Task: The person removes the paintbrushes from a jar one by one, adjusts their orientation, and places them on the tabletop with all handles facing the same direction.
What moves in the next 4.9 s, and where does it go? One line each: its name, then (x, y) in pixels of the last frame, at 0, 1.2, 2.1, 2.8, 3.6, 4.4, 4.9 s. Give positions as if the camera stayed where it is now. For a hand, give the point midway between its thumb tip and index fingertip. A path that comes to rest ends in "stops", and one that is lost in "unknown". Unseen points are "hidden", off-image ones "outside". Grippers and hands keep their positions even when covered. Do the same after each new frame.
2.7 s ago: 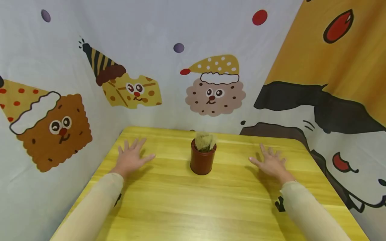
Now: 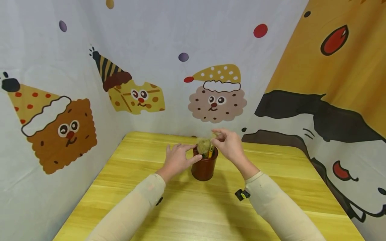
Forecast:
paintbrush with orange handle: (212, 147) (220, 137) (241, 141) (241, 147) (239, 153) (232, 165) (225, 170)
right hand: (212, 136) (231, 121) (255, 123) (253, 130) (249, 135) (238, 148) (230, 152)

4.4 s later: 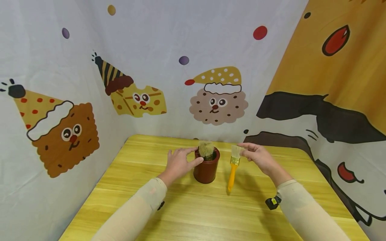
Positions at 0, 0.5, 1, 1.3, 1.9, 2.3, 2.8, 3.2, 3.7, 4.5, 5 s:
paintbrush with orange handle: (233, 167) (226, 172) (224, 175) stops
right hand: (240, 150) (232, 154) (228, 157) (227, 158) (229, 160) (229, 160) (229, 161) (229, 160) (229, 158) (232, 155) (232, 149)

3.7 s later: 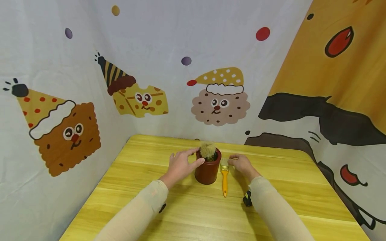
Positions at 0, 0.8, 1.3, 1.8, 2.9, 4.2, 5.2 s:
paintbrush with orange handle: hidden hidden hidden hidden hidden (215, 148) (225, 138)
right hand: (230, 159) (234, 156) (233, 150) (226, 148) (210, 149) (217, 135) (230, 123)

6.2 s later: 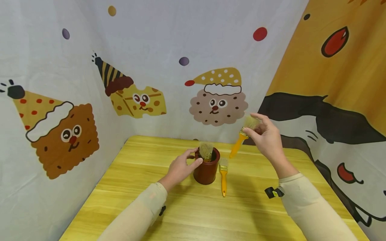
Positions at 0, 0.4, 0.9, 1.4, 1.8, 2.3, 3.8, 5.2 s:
paintbrush with orange handle: (242, 137) (245, 144) (245, 155) (244, 161) (243, 165) (243, 167) (238, 176) (234, 177)
right hand: (248, 122) (250, 128) (247, 139) (245, 144) (244, 148) (243, 151) (238, 160) (236, 165)

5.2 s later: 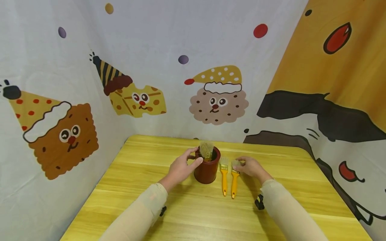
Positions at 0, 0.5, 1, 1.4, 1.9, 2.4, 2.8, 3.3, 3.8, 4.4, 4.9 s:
right hand: (236, 165) (234, 163) (238, 159) (243, 147) (228, 144) (213, 144) (210, 144) (208, 149) (208, 151) (209, 147) (216, 138)

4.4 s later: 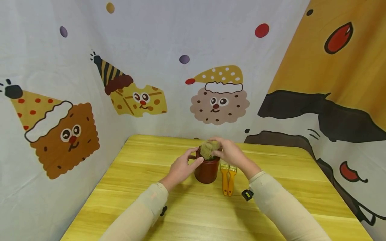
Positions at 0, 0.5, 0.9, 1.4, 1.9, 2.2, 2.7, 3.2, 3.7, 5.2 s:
narrow paintbrush with orange handle: hidden (216, 147) (218, 142) (233, 134) (246, 142) (252, 148) (258, 155) (255, 170) (246, 175) (240, 178)
right hand: (210, 147) (217, 137) (223, 127) (245, 119) (255, 127) (261, 133) (267, 140) (260, 153) (249, 160) (243, 165)

